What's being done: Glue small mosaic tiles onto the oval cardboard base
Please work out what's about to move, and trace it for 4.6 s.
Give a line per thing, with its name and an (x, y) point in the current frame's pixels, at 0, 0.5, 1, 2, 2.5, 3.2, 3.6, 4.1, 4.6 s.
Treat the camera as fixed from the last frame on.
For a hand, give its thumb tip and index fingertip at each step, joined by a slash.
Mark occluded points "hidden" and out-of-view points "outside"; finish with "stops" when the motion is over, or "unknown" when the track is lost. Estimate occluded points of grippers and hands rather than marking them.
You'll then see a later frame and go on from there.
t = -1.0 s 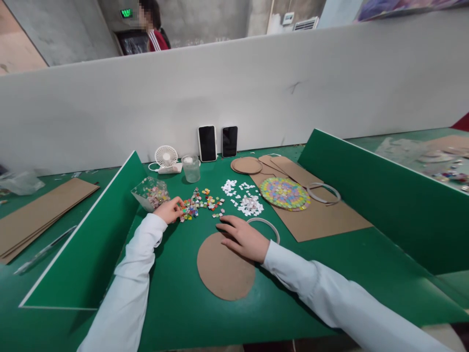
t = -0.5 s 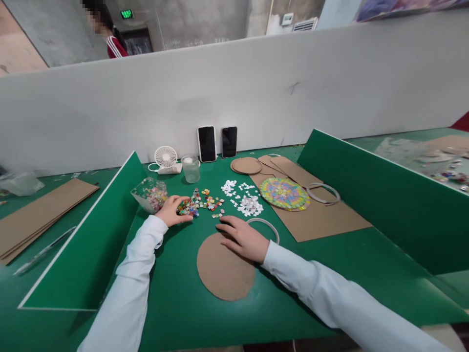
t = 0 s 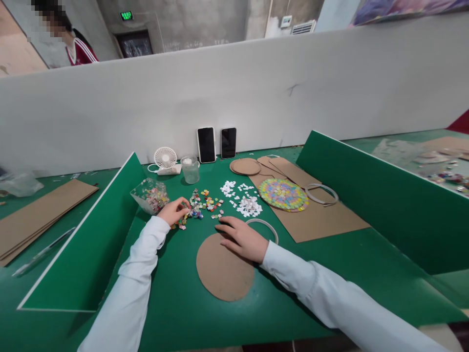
colorful mosaic-covered cardboard oval: (283, 195) (283, 195) (283, 195) (283, 195) (283, 191) (294, 179) (292, 179) (285, 190) (283, 191)
left hand: (189, 210)/(189, 208) (190, 210)/(188, 204) (190, 206)/(188, 204) (194, 214)/(194, 204) (194, 212)/(193, 203) (192, 210)/(193, 204) (191, 210)/(191, 202) (200, 219)/(195, 197) (195, 210)/(197, 205)

